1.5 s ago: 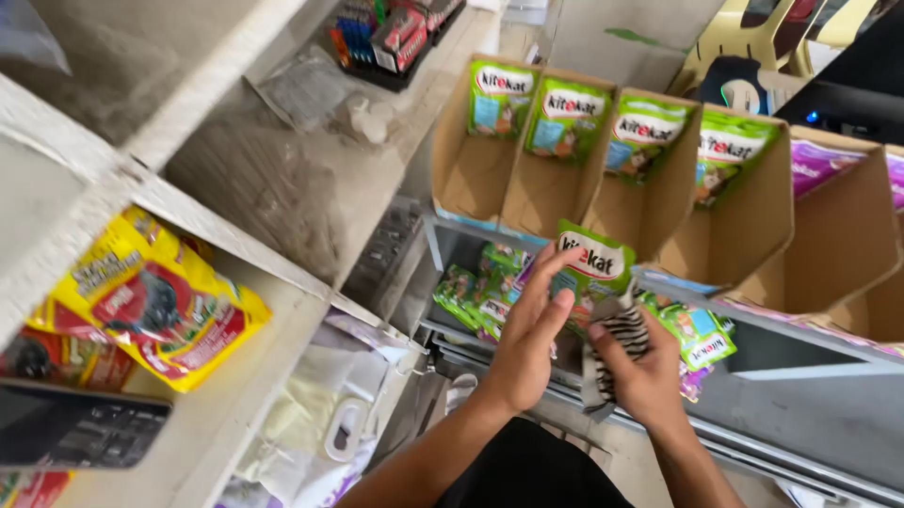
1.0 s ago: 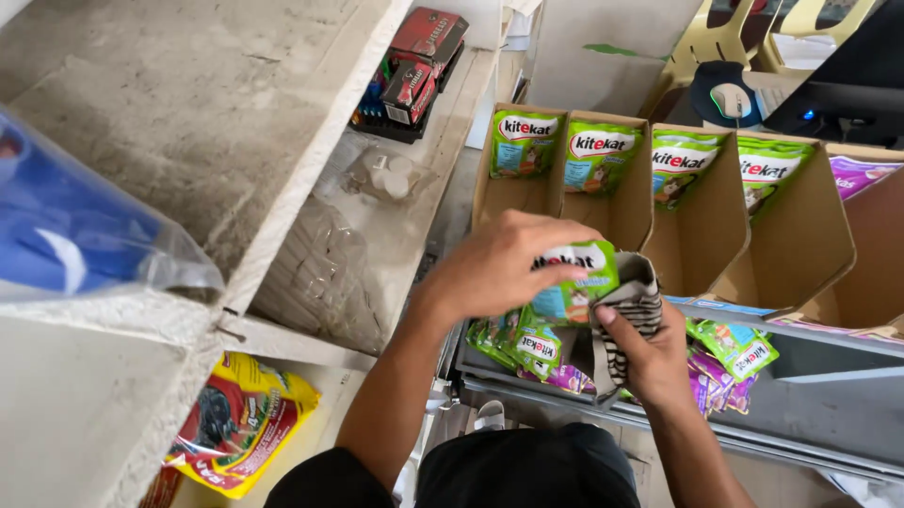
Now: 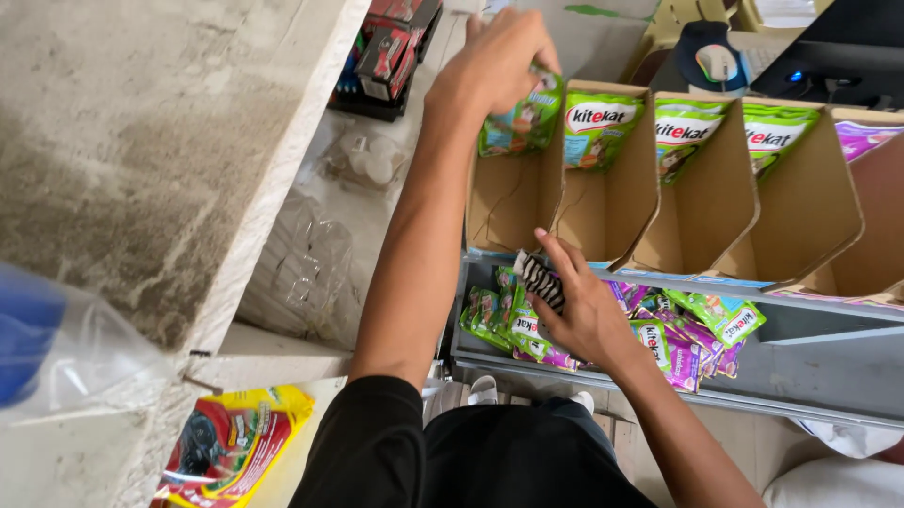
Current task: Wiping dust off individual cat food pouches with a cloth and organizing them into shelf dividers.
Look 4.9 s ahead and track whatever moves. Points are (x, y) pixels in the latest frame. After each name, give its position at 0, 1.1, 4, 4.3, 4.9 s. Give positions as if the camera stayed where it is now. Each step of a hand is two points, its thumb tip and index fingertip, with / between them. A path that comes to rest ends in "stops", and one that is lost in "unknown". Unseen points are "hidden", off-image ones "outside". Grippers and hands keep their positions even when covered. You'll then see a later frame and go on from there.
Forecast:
striped cloth: (540, 279) (543, 277) (640, 503) (652, 502) outside
green Kitekat pouch: (648, 343) (648, 343) (648, 343) (648, 343) (630, 326)
left hand: (533, 86)/(558, 81) (546, 156)/(541, 136) outside (598, 342)/(607, 336) (594, 315)/(618, 286)
right hand: (534, 301)/(541, 230) (533, 298)/(539, 230) outside/(629, 465) (669, 481)/(660, 462) (714, 497)/(684, 474)

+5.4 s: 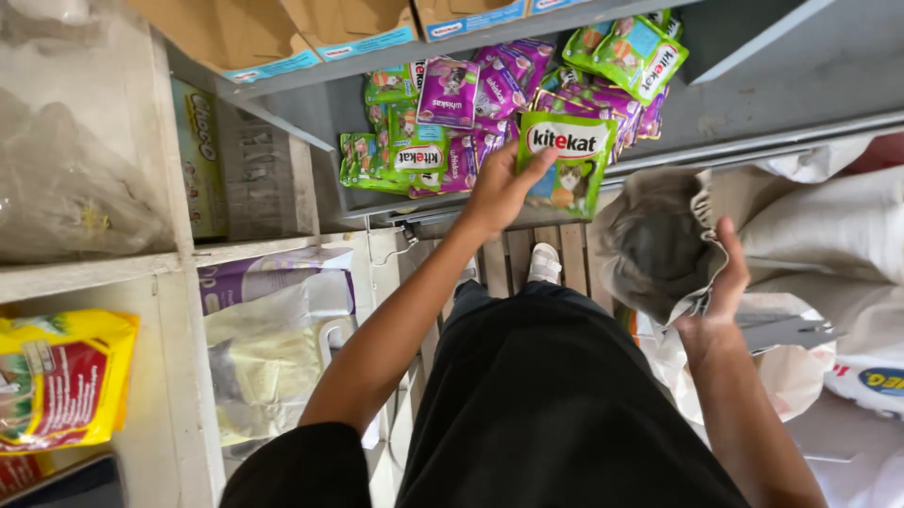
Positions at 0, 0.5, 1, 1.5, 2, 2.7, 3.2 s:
striped cloth: (658, 246) (475, 222) (439, 234) (444, 217) (417, 223) (406, 213) (412, 205)
green Kitekat pouch: (564, 164) (473, 176) (359, 193) (210, 213) hidden hidden (147, 272)
left hand: (552, 154)/(551, 167) (458, 214)/(498, 179) (375, 212)/(449, 197) (372, 220)/(461, 195) (346, 216)/(412, 199) (337, 214)/(413, 194) (338, 213)/(427, 176)
right hand: (726, 223)/(665, 200) (450, 282)/(447, 214) (417, 291)/(417, 227) (438, 260)/(437, 192) (425, 281)/(394, 216) (409, 272)/(385, 207) (417, 246)/(399, 185)

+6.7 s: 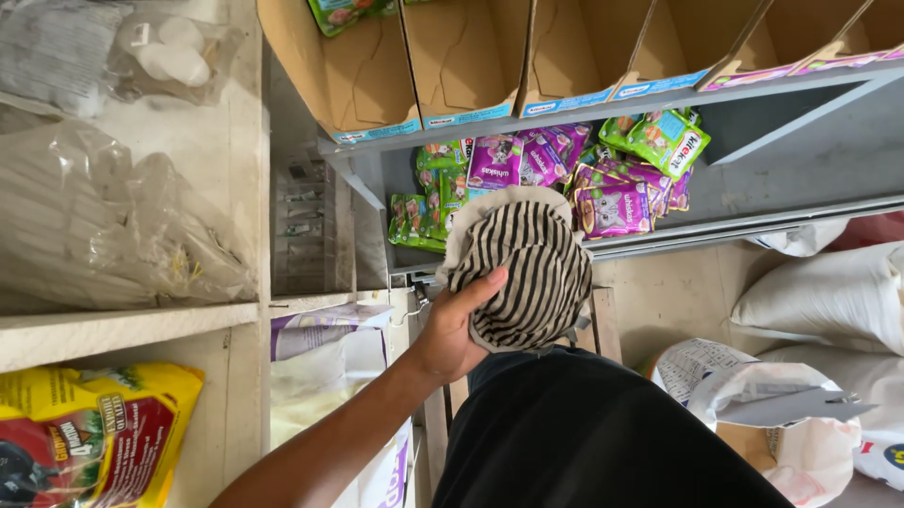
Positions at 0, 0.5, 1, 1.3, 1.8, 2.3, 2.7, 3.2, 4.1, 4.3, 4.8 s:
striped cloth: (520, 268) (519, 261) (521, 267) (522, 265) (509, 263) (503, 282) (530, 255) (529, 266) (534, 261) (515, 281) (514, 306)
green Kitekat pouch: hidden hidden hidden hidden hidden (502, 243) (497, 281) (498, 286) (494, 283) (501, 272) (520, 240)
left hand: (497, 273)/(521, 247) (497, 269)/(522, 241) (502, 272)/(526, 246) (498, 268)/(521, 245) (468, 263)/(517, 240) (433, 257)/(506, 241) (442, 259)/(525, 231) (451, 267)/(523, 243) stops

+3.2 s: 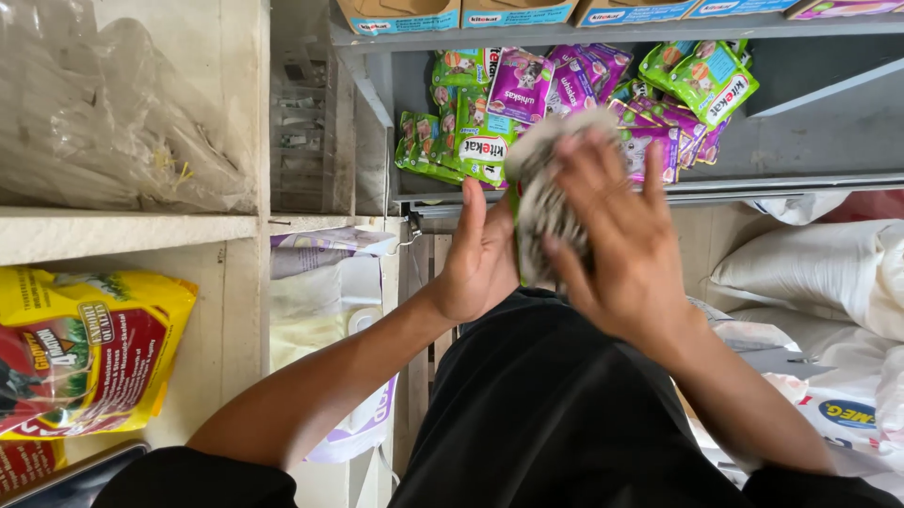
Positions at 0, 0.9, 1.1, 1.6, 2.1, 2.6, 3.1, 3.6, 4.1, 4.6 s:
striped cloth: (562, 190) (569, 185) (545, 207) (541, 234) (565, 192) (552, 213) (539, 234) (545, 240) (559, 200) (549, 223)
green Kitekat pouch: (523, 212) (516, 209) (527, 196) (557, 158) (522, 177) (527, 153) (531, 148) (539, 154) (530, 152) (509, 146)
left hand: (471, 184)/(558, 163) (468, 179)/(561, 157) (471, 180)/(559, 167) (468, 180)/(559, 175) (467, 179)/(561, 157) (449, 164)/(536, 152) (499, 173)/(544, 163) (498, 177)/(545, 173) (483, 162)/(557, 144) (467, 161)/(528, 146)
right hand: (542, 258)/(540, 183) (539, 246)/(546, 169) (536, 264)/(529, 189) (531, 284)/(525, 208) (544, 254)/(549, 178) (543, 271)/(535, 207) (537, 290)/(521, 224) (543, 291)/(532, 222) (554, 271)/(542, 202) (547, 290)/(532, 227)

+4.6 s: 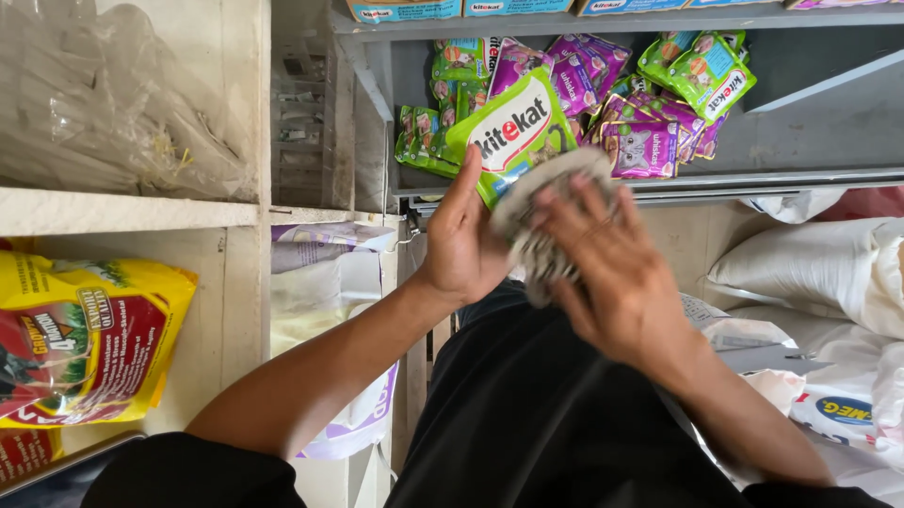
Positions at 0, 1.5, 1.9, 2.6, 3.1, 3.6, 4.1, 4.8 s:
striped cloth: (554, 220) (565, 220) (544, 248) (544, 249) (546, 229) (584, 186) (557, 198) (560, 195)
green Kitekat pouch: (514, 141) (503, 147) (512, 144) (519, 146) (545, 148) (537, 201) (531, 198) (523, 194)
left hand: (471, 155)/(533, 141) (455, 142)/(520, 123) (459, 146)/(520, 126) (468, 151)/(530, 129) (474, 159)/(534, 139) (476, 159)/(586, 152) (486, 173)/(579, 160) (482, 177)/(578, 156)
right hand: (550, 288)/(536, 224) (558, 282)/(546, 212) (551, 299)/(532, 231) (561, 303)/(534, 239) (567, 276)/(555, 221) (564, 244)/(567, 171) (549, 259)/(541, 184) (555, 255)/(556, 178)

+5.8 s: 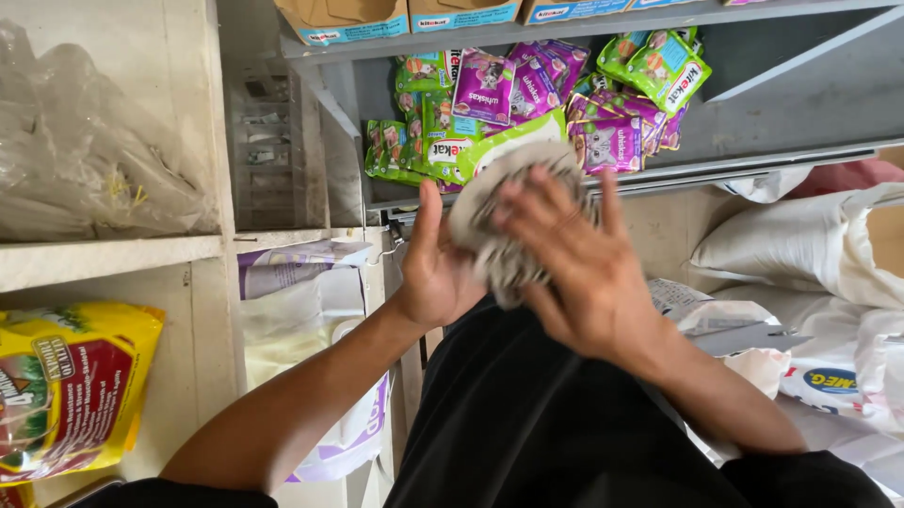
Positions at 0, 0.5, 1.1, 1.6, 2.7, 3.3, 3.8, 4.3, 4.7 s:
striped cloth: (514, 219) (511, 241) (509, 229) (523, 211) (505, 240) (521, 232) (527, 200) (549, 234) (605, 297)
green Kitekat pouch: (514, 152) (517, 164) (511, 155) (492, 177) (477, 156) (472, 166) (492, 247) (535, 191) (555, 271)
left hand: (423, 185)/(518, 173) (432, 183)/(524, 185) (442, 189)/(520, 177) (426, 182)/(518, 164) (447, 201)/(458, 162) (411, 166)/(482, 137) (454, 188)/(532, 174) (492, 211)/(549, 176) (554, 232)/(576, 229)
right hand: (523, 281)/(503, 210) (516, 296)/(496, 224) (511, 289)/(490, 213) (520, 269)/(512, 191) (513, 303)/(481, 244) (539, 287)/(513, 227) (518, 255)/(512, 183) (514, 270)/(548, 200) (585, 278)/(581, 278)

